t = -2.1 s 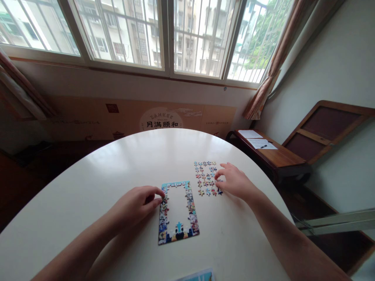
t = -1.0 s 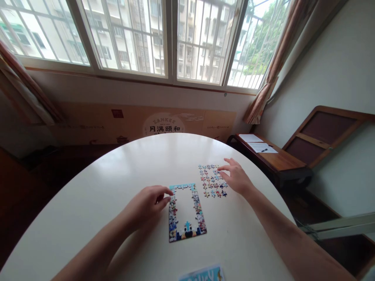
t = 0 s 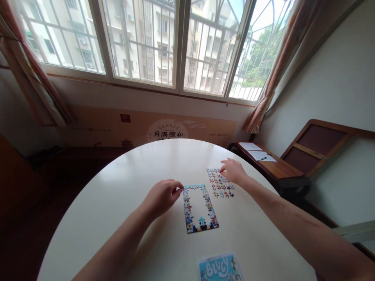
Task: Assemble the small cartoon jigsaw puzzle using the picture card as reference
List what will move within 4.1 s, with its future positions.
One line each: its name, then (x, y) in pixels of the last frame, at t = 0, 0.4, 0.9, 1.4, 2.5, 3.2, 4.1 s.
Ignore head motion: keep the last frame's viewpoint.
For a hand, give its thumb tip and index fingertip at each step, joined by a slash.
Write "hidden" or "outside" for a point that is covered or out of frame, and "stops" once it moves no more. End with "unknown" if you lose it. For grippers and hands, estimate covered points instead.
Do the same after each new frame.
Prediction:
dark blue jigsaw piece: (221, 175) (220, 175) (222, 169) (203, 197) (205, 204) (208, 200) (206, 199)
left hand: (181, 189)/(184, 193) (181, 190)/(184, 193) (182, 191)/(185, 194) (200, 202)/(199, 206) (199, 206)/(198, 212) (204, 202)/(203, 204) (200, 200)/(202, 199)
right hand: (222, 172)/(220, 173) (221, 176)/(220, 177) (221, 172)/(222, 172) (202, 197)/(206, 198) (210, 204)/(207, 206) (212, 201)/(211, 200) (209, 201)/(200, 192)

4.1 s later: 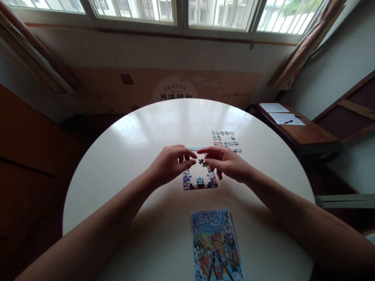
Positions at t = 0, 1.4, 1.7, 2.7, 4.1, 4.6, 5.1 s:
dark blue jigsaw piece: (202, 162) (199, 166) (199, 170) (199, 174) stops
left hand: (195, 162)/(197, 161) (195, 166)/(197, 168) (194, 169)/(196, 172) (191, 176)/(195, 179) (191, 162)/(183, 165) (190, 172)/(202, 176) (185, 159)/(197, 160)
right hand: (204, 163)/(196, 155) (204, 169)/(202, 170) (206, 172)/(201, 174) (205, 173)/(201, 177) (222, 154)/(218, 161) (227, 149)/(222, 155) (230, 149)/(224, 154)

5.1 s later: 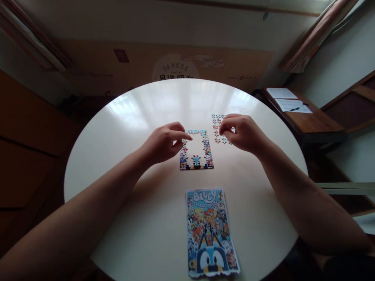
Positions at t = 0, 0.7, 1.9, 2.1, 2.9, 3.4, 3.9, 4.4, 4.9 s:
navy and multicolored jigsaw piece: hidden hidden (231, 133) (231, 133) (231, 133) (232, 132) (231, 130) (203, 151) (200, 154)
left hand: (180, 142)/(193, 143) (169, 130)/(177, 135) (162, 128)/(170, 134) (162, 128)/(169, 135) (164, 128)/(170, 136) (165, 129)/(171, 136) (165, 130)/(173, 134) (179, 144)/(190, 147) (194, 155)/(195, 156)
right hand: (228, 132)/(221, 138) (242, 123)/(233, 126) (241, 125)/(235, 126) (240, 130)/(236, 132) (234, 135)/(230, 134) (233, 135)/(231, 132) (231, 132)/(230, 131) (203, 155)/(196, 150) (203, 154)/(196, 146)

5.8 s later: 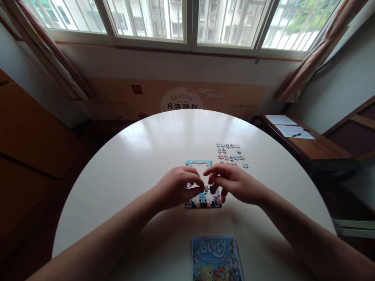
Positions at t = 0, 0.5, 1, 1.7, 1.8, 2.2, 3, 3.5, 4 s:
navy and multicolored jigsaw piece: (207, 189) (206, 190) (208, 197) (208, 201) (208, 201) (209, 200) (211, 197) stops
dark patterned jigsaw piece: (239, 151) (239, 151) (239, 151) (239, 151) (239, 151) (239, 151) (239, 151) (246, 151) (252, 153)
left hand: (204, 189)/(204, 193) (203, 189)/(204, 190) (200, 196)/(204, 196) (202, 198)/(207, 200) (202, 199)/(208, 201) (200, 198)/(208, 201) (199, 195)/(208, 200) (191, 167)/(194, 169) (187, 163)/(190, 165)
right hand: (211, 179)/(203, 177) (212, 191)/(208, 193) (216, 198)/(214, 203) (215, 203)/(209, 207) (217, 202)/(210, 207) (227, 185)/(217, 190) (254, 142)/(247, 135) (253, 153)/(243, 152) (255, 157)/(248, 153)

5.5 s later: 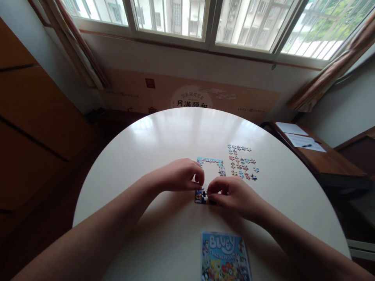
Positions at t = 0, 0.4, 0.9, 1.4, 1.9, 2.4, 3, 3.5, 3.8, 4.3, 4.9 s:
left hand: (198, 187)/(202, 190) (200, 190)/(202, 192) (200, 190)/(201, 189) (202, 191)/(200, 190) (204, 192)/(201, 190) (202, 191)/(200, 190) (204, 180)/(194, 179) (211, 187)/(213, 159) (212, 188)/(212, 159) (212, 189)/(212, 163) (213, 188)/(212, 163)
right hand: (212, 197)/(209, 198) (211, 197)/(208, 198) (215, 192)/(211, 195) (217, 203)/(209, 204) (221, 197)/(211, 198) (235, 183)/(225, 187) (285, 140)/(275, 137) (263, 165)/(258, 164) (264, 169)/(253, 164) (264, 171)/(256, 167) (264, 172)/(259, 168)

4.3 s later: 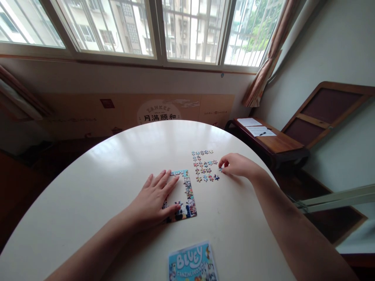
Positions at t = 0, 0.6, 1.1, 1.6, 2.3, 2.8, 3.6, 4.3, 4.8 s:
light blue jigsaw piece: (221, 169) (222, 170) (222, 170) (221, 172) (192, 175) (179, 190) (177, 187) (183, 184) (176, 185)
left hand: (180, 206)/(179, 178) (180, 206)/(179, 179) (175, 194)/(173, 170) (172, 192)/(173, 170) (173, 190)/(176, 184) (177, 194)/(177, 188) (174, 190)/(175, 185) (169, 187)/(172, 179) (174, 189)/(175, 185)
right hand: (226, 172)/(219, 170) (226, 173)/(222, 170) (226, 175)/(223, 172) (226, 176)/(224, 172) (193, 178)/(196, 175) (179, 191)/(185, 188) (183, 190)/(181, 187) (187, 188)/(183, 188) (180, 190)/(177, 178)

